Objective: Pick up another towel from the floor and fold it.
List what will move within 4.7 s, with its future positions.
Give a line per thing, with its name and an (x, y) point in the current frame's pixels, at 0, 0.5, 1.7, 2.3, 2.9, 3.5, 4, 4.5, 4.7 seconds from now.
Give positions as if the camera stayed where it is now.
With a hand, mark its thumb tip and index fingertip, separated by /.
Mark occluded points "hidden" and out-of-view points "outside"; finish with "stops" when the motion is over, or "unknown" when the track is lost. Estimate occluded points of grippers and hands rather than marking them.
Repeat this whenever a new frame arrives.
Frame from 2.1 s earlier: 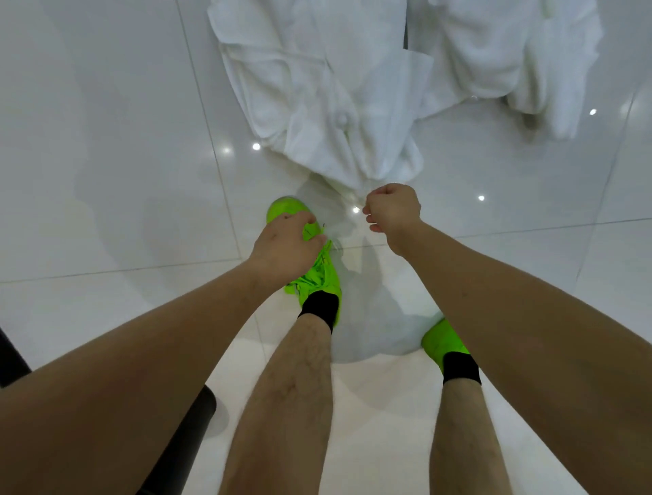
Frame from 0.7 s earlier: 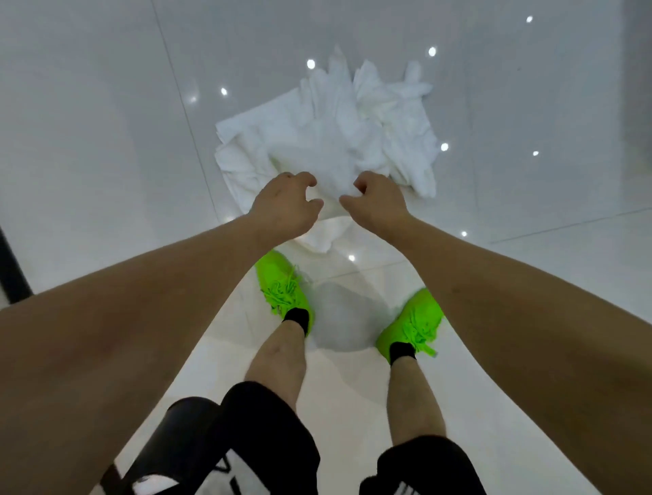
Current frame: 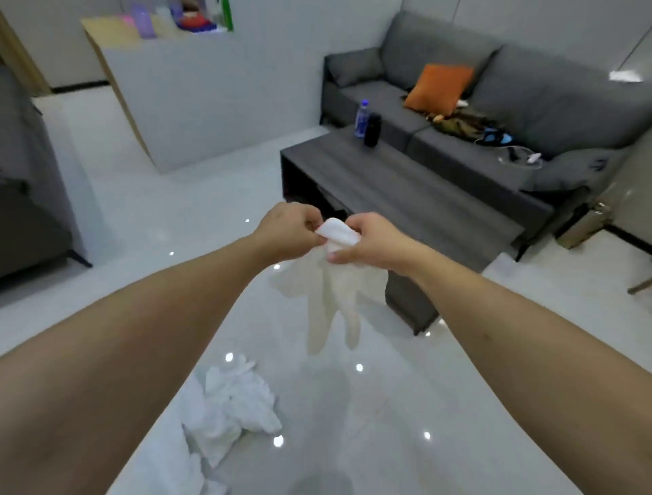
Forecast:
white towel: (331, 284) (494, 186) (578, 97) (557, 77) (447, 72) outside (429, 69) (454, 160) (473, 190)
left hand: (323, 237)/(320, 237) (477, 56)/(479, 60) outside outside outside outside (403, 52)/(406, 55) (450, 171)/(451, 174) (466, 201)/(466, 204)
right hand: (326, 257)/(345, 249) (562, 162)/(562, 166) (592, 8)/(589, 17) (564, 27)/(574, 25) outside/(482, 5) outside (462, 58)/(456, 58) (500, 159)/(495, 161) (520, 181)/(516, 184)

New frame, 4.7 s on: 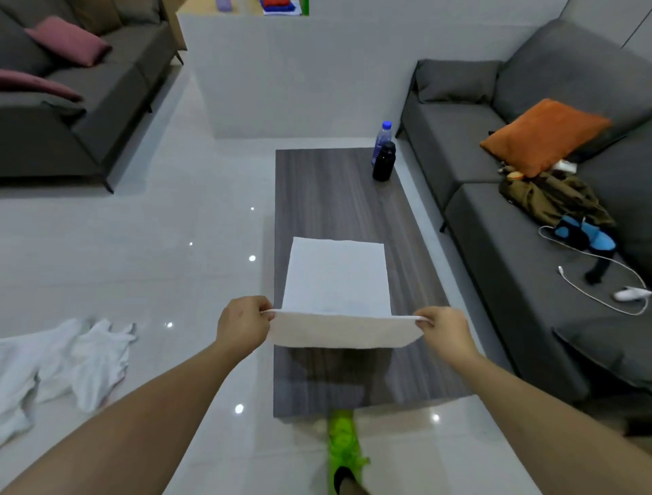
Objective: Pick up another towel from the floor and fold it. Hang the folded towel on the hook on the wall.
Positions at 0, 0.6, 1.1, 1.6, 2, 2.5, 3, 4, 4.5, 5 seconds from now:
white towel: (338, 296) (340, 311) (341, 275) (341, 275) (339, 279) (291, 279) outside hidden hidden hidden
left hand: (267, 308)/(271, 311) (278, 276)/(280, 280) (300, 265)/(296, 261) (322, 363)/(319, 374) (322, 341)/(322, 344) (273, 275)/(268, 263) outside unknown
right hand: (423, 324)/(413, 325) (411, 290)/(406, 292) (391, 268)/(389, 266) (346, 366)/(347, 366) (346, 343)/(345, 346) (307, 272)/(304, 262) outside unknown

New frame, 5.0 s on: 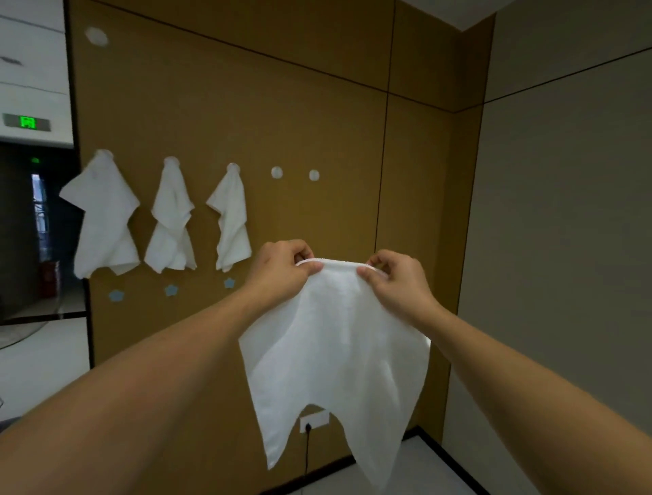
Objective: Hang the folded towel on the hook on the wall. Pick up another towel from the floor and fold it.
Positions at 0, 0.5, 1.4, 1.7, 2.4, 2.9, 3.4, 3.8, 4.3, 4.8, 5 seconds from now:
white towel: (336, 357) (346, 286) (296, 231) (279, 212) (280, 212) (282, 221) (274, 222) (271, 215) hidden hidden hidden
left hand: (321, 260)/(312, 264) (322, 227)/(316, 229) (273, 191)/(282, 191) (263, 173)/(271, 169) (275, 176)/(274, 181) (273, 194)/(275, 196) (273, 201)/(275, 197) (310, 228)/(316, 223) (479, 301)/(491, 293) unknown
right hand: (360, 264)/(365, 269) (348, 231)/(349, 234) (299, 197)/(297, 192) (285, 171)/(281, 166) (281, 177)/(289, 185) (285, 191)/(287, 200) (293, 213)/(296, 209) (329, 242)/(337, 233) (511, 327)/(536, 315) unknown

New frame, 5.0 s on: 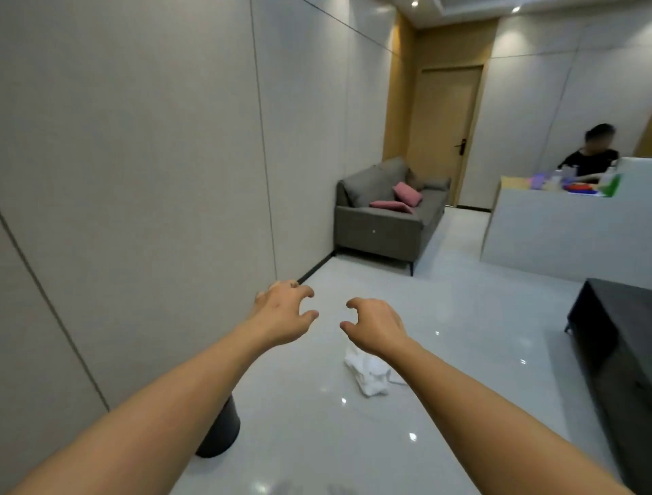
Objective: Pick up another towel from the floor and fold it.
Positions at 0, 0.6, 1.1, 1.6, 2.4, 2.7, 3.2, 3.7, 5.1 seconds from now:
white towel: hidden (372, 363) (372, 363) (372, 363) (372, 363) (372, 363) (372, 363) (370, 355) (558, 237)
left hand: (318, 309)/(313, 291) (360, 299)/(358, 294) (376, 294)/(372, 293) (371, 306)/(368, 306) (345, 350)/(343, 352) (343, 351)/(342, 353) (348, 354)/(347, 356) (351, 343)/(349, 346) (555, 197)/(551, 193)
right hand: (341, 320)/(347, 300) (397, 322)/(404, 318) (409, 311)/(414, 312) (399, 323)/(404, 327) (362, 366)/(367, 369) (361, 363)/(360, 365) (362, 361)/(358, 351) (361, 360)/(359, 362) (599, 190)/(602, 188)

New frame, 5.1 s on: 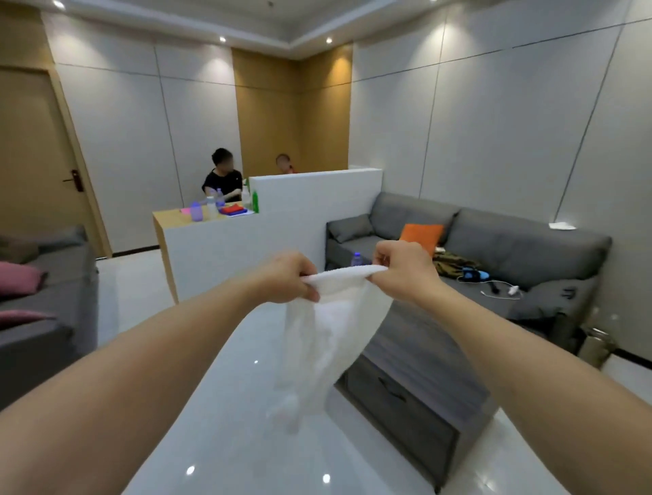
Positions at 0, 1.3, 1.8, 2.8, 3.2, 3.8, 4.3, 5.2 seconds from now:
white towel: (328, 337) (452, 261) (435, 257) (420, 240) (373, 230) (346, 198) (380, 239) (442, 322)
left hand: (318, 296)/(310, 291) (441, 247)/(442, 248) (453, 214)/(450, 206) (414, 213)/(407, 216) (361, 227)/(360, 229) (323, 180)/(322, 183) (357, 248)/(360, 248) (444, 357)/(443, 357)
right hand: (375, 272)/(382, 272) (472, 203)/(468, 208) (445, 222)/(442, 221) (411, 188)/(409, 191) (363, 187)/(363, 190) (365, 180)/(368, 178) (403, 239)/(399, 240) (489, 331)/(489, 333)

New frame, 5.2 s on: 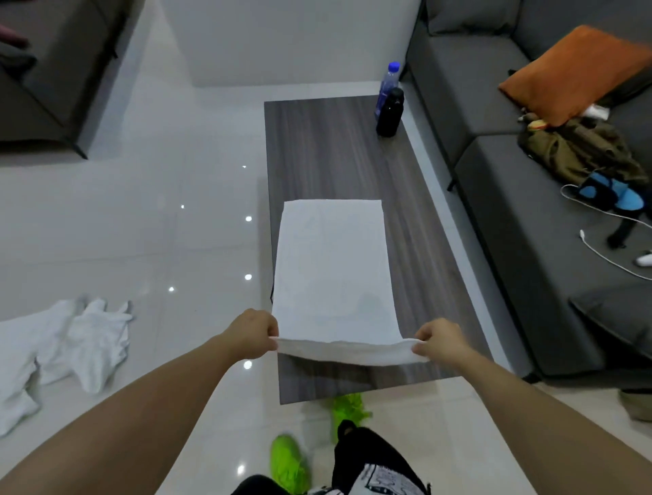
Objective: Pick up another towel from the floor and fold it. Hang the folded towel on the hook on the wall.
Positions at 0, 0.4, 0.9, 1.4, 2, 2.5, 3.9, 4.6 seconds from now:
white towel: (334, 286) (347, 249) (340, 225) (340, 225) (330, 216) (188, 236) hidden hidden
left hand: (276, 343)/(274, 341) (285, 236)/(283, 239) (296, 225)/(289, 218) (313, 298)/(313, 307) (297, 244)/(289, 247) (53, 181)/(75, 162) unknown
right hand: (417, 348)/(417, 350) (413, 244)/(412, 247) (386, 223)/(389, 221) (352, 302)/(351, 305) (344, 245)/(346, 245) (205, 158)/(198, 145) unknown

